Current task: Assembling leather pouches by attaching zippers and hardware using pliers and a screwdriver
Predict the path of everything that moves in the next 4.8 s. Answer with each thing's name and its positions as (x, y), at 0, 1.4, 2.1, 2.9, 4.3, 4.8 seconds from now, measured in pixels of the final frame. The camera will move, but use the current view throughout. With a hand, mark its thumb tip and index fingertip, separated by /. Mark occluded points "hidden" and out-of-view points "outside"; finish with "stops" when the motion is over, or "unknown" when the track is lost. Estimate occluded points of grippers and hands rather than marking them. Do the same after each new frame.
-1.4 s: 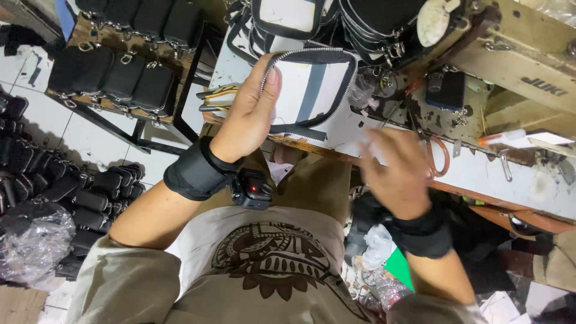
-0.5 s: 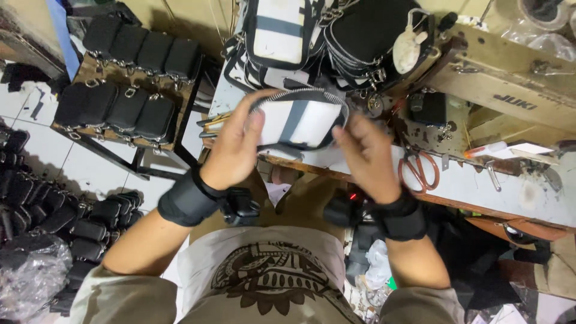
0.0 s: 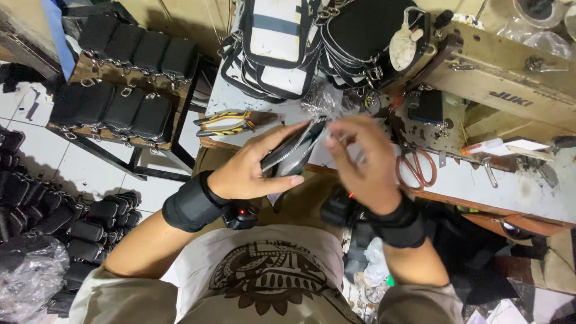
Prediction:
black leather zipper pouch: (295, 149) (292, 163) (295, 164) (292, 173) (287, 163) (273, 134)
left hand: (302, 183)/(308, 122) (291, 187)/(307, 145) (299, 215)/(315, 145) (291, 199)/(303, 161) (290, 188)/(297, 150) (290, 155)/(276, 120)
right hand: (329, 137)/(328, 123) (304, 163)/(310, 155) (305, 165)/(311, 159) (328, 155)/(324, 148) (329, 155)/(333, 143) (318, 130)/(310, 127)

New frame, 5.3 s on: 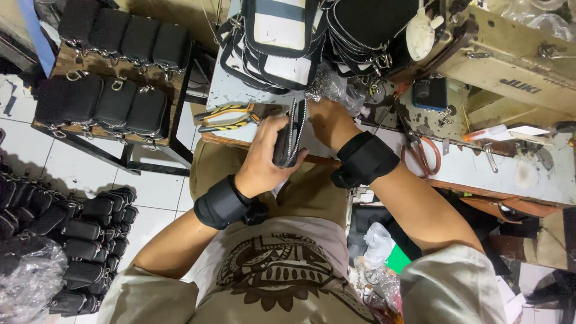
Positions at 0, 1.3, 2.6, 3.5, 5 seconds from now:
black leather zipper pouch: (291, 135) (309, 144) (297, 163) (296, 168) (295, 151)
small metal zipper slider: hidden (319, 132) (331, 138) (314, 129) (311, 129)
left hand: (306, 152)/(292, 123) (310, 124)/(311, 124) (319, 140)/(318, 130) (311, 140)/(317, 130) (302, 126)/(302, 132)
right hand: (310, 116)/(312, 116) (321, 134)/(320, 138) (340, 134)/(331, 125) (318, 127)/(318, 119) (329, 137)/(317, 128)

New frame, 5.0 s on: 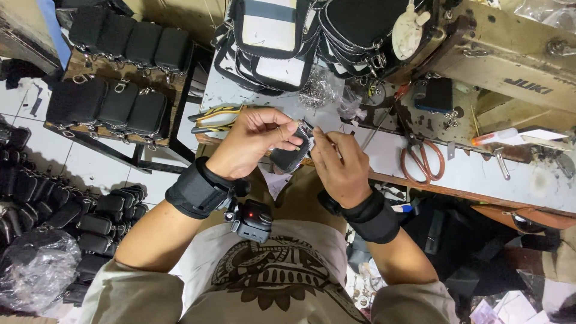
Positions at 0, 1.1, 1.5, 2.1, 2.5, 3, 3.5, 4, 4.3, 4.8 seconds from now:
black leather zipper pouch: (292, 151) (287, 161) (288, 163) (294, 166) (297, 166) (296, 165) (277, 159) (268, 159) stops
small metal zipper slider: (308, 130) (302, 133) (303, 135) (300, 141) (299, 141) (301, 140) (289, 134) (282, 133) stops
left hand: (299, 127)/(299, 132) (299, 135)/(299, 138) (296, 132)/(297, 137) (299, 126)/(298, 140) (299, 131)/(299, 143) (288, 119)/(296, 140) (288, 121)/(289, 129) (285, 117)/(283, 127) stops
right hand: (327, 138)/(314, 128) (312, 136)/(307, 135) (313, 139)/(310, 134) (304, 146)/(306, 150) (303, 146)/(306, 151) (304, 146)/(306, 149) (362, 147)/(354, 141) (363, 168)/(362, 168) (354, 158)/(354, 153) (382, 151)/(373, 139)

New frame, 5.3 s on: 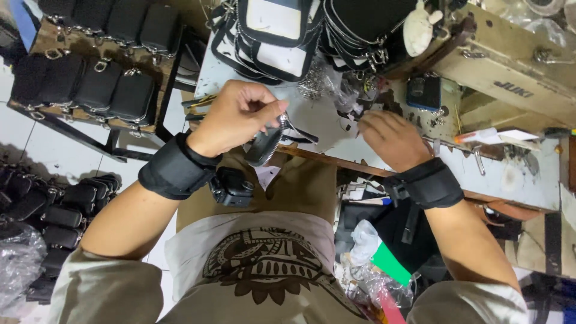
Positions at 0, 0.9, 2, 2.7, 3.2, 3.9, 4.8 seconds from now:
black leather zipper pouch: (265, 144) (263, 147) (280, 125) (283, 139) (284, 137) (290, 137) (294, 128)
red-handled screwdriver: (369, 103) (382, 133) (375, 142) (369, 148) (373, 154) (379, 151) (383, 150)
small metal zipper slider: (284, 119) (283, 125) (289, 152) (286, 151) (287, 156) (291, 160) (304, 155)
left hand: (287, 106)/(285, 115) (286, 110)/(285, 119) (272, 73)/(271, 86) (292, 132)/(294, 90) (296, 143)/(299, 94) (295, 181)/(297, 96) (308, 165)/(303, 87)
right hand: (356, 131)/(363, 126) (318, 124)/(303, 129) (287, 158)/(310, 159) (290, 151)/(308, 155) (287, 159)/(304, 160) (293, 154)/(314, 156) (304, 159)/(322, 157)

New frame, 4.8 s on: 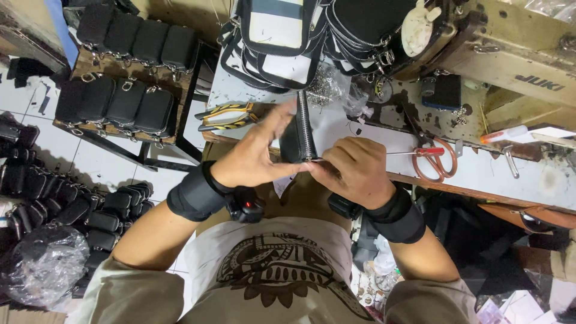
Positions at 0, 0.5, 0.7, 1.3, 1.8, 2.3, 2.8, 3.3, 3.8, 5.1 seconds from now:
black leather zipper pouch: (298, 133) (299, 150) (292, 155) (286, 163) (291, 164) (301, 166) stops
red-handled screwdriver: (387, 154) (386, 152) (385, 152) (390, 146) (373, 163) (369, 168) (369, 166) (371, 162) (368, 166) (366, 165)
small metal zipper slider: (309, 160) (307, 148) (303, 148) (301, 144) (299, 149) (304, 140) (304, 143) (308, 144) (303, 142) hidden
left hand: (313, 170)/(305, 93) (293, 172)/(311, 129) (288, 129)/(299, 121) (306, 125)/(304, 136) (303, 124)/(303, 130) (306, 130)/(304, 140) (303, 131)/(305, 143) (306, 135)/(308, 147) (300, 129)/(303, 143) (309, 143)/(306, 147)
right hand: (308, 163)/(327, 162) (307, 151)/(326, 152) (302, 153)/(323, 156) (302, 144)/(327, 148) (300, 156)/(316, 153) (307, 146)/(310, 149) (311, 151)/(313, 156) (310, 147)/(316, 157) (304, 149)/(311, 156) (302, 148)/(306, 151)

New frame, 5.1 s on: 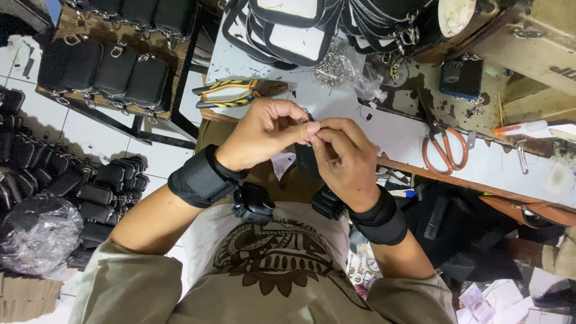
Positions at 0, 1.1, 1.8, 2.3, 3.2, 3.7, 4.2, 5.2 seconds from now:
black leather zipper pouch: (307, 155) (310, 134) (312, 133) (311, 136) (287, 150) (291, 119) (291, 120) (303, 129)
red-handled screwdriver: (380, 154) (377, 146) (379, 148) (378, 148) (420, 137) (400, 143) (403, 144) (391, 154)
small metal zipper slider: hidden (311, 132) (311, 130) (311, 128) (311, 125) (297, 148) (297, 147) (303, 154)
left hand: (320, 127)/(315, 131) (312, 120)/(312, 130) (312, 119)/(312, 130) (317, 126)/(317, 133) (310, 110)/(307, 121) (282, 58)/(295, 102) (285, 67)/(296, 102) (309, 109)/(305, 110)
right hand: (311, 132)/(315, 136) (314, 139)/(317, 146) (312, 135)/(315, 139) (315, 131)/(316, 136) (322, 119)/(327, 128) (294, 150)/(312, 151) (295, 150)/(313, 151) (303, 149)/(318, 151)

